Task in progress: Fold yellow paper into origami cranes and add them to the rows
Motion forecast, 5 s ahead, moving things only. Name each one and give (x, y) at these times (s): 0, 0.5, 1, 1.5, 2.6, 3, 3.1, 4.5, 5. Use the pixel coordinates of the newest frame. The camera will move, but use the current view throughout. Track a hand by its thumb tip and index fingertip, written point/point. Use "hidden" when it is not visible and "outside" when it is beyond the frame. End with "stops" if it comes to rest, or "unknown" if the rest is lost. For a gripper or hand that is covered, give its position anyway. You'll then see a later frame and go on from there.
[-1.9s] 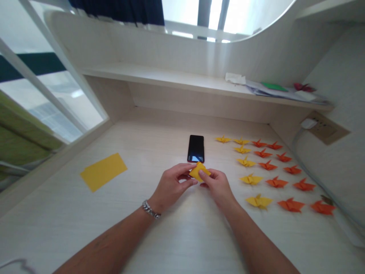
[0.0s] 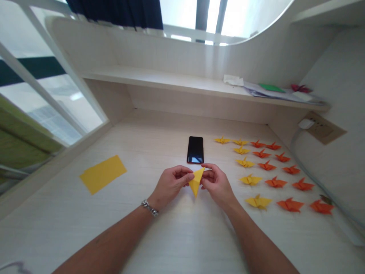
partly folded yellow origami paper: (196, 180) (198, 179) (199, 178) (198, 178) (188, 177) (188, 178) (188, 180) stops
left hand: (194, 176)/(194, 175) (194, 174)/(197, 174) (196, 176)/(199, 170) (200, 184)/(199, 172) (193, 173)/(194, 172) stops
right hand: (202, 180)/(202, 167) (201, 179)/(202, 171) (205, 177)/(203, 171) (202, 174)/(200, 173) (194, 182)/(193, 180) (194, 183)/(193, 185) (195, 182)/(193, 180) (193, 180)/(193, 177) (196, 175)/(192, 171)

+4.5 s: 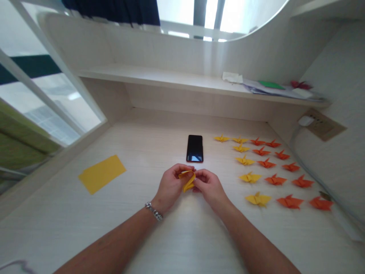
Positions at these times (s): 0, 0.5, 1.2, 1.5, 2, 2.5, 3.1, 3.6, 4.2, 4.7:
left hand: (193, 173)/(192, 171) (193, 174)/(193, 169) (194, 174)/(195, 172) (194, 173)/(198, 172) (196, 179)/(197, 171) (195, 182)/(199, 176) (195, 184)/(198, 184) (193, 189)/(195, 192) (193, 178)/(198, 177) (195, 176)/(197, 168)
right hand: (192, 178)/(192, 176) (196, 173)/(192, 170) (194, 177)/(192, 174) (194, 177)/(192, 176) (196, 176)/(193, 176) (194, 179)/(193, 175) (196, 177)/(194, 174) (198, 172)/(196, 174) (194, 178)/(192, 175) (197, 173)/(195, 172)

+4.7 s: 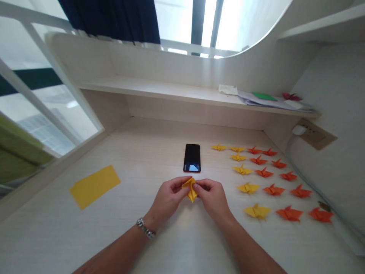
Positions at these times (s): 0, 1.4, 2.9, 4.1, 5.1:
partly folded yellow origami paper: (191, 189) (193, 193) (191, 192) (192, 200) (192, 205)
left hand: (193, 188)/(195, 179) (190, 185)/(196, 180) (193, 188)/(195, 181) (196, 194)/(196, 196) (196, 199)/(198, 200)

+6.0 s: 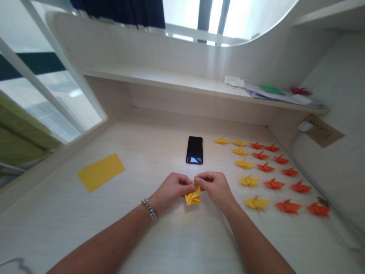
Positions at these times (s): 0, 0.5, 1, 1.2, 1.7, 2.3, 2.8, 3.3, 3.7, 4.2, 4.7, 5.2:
partly folded yellow origami paper: (193, 196) (193, 195) (194, 195) (193, 196) (195, 179) (195, 178) (194, 178) (195, 184) (196, 180) (197, 178) (194, 179) (195, 183)
left hand: (198, 188)/(196, 192) (198, 188)/(196, 192) (199, 190)/(197, 195) (198, 188)/(197, 192) (194, 176)/(198, 172) (195, 176)/(196, 173) (195, 177)/(197, 173) (198, 180)/(196, 172) (198, 181)/(196, 171) (200, 189)/(198, 170) (193, 175)/(193, 171) (193, 178)/(193, 174)
right hand: (195, 180)/(194, 180) (196, 179)/(194, 180) (199, 177)/(197, 177) (197, 178)/(196, 181) (198, 175)/(195, 173) (194, 180)/(195, 172) (194, 181)/(195, 173) (195, 178)/(193, 175) (198, 174)/(197, 172) (199, 173)/(198, 170) (199, 177)/(197, 171) (200, 179)/(199, 174)

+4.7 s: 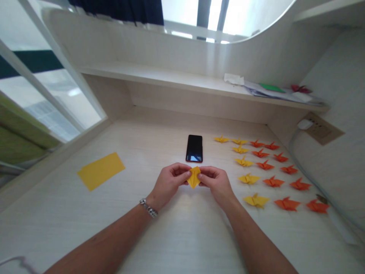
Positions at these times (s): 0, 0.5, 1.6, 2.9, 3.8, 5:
left hand: (192, 173)/(192, 170) (192, 176)/(193, 172) (198, 182)/(195, 173) (193, 172)/(193, 175) (195, 180)/(195, 179) (194, 176)/(193, 170)
right hand: (198, 175)/(196, 169) (200, 177)/(199, 172) (197, 175)/(202, 170) (193, 177)/(196, 181) (201, 172)/(200, 171) (199, 172)/(195, 173)

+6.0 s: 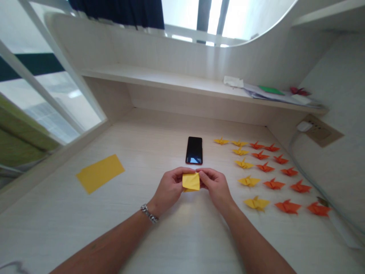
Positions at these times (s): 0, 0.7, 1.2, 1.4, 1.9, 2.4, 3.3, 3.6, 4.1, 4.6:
left hand: (195, 182)/(196, 173) (192, 174)/(195, 183) (192, 176)/(192, 176) (195, 181)/(196, 174) (194, 177)/(194, 173) (196, 182)/(197, 176) (194, 177)/(199, 175) (195, 176)/(199, 174) (193, 174)/(196, 176) (192, 173)/(196, 172)
right hand: (200, 172)/(197, 171) (198, 174)/(197, 177) (191, 183)/(193, 177) (196, 180)/(192, 177) (199, 173)/(194, 174) (194, 181)/(194, 177) (196, 176)/(195, 177) (195, 177)/(196, 179) (192, 179)/(190, 181) (193, 177)/(192, 175)

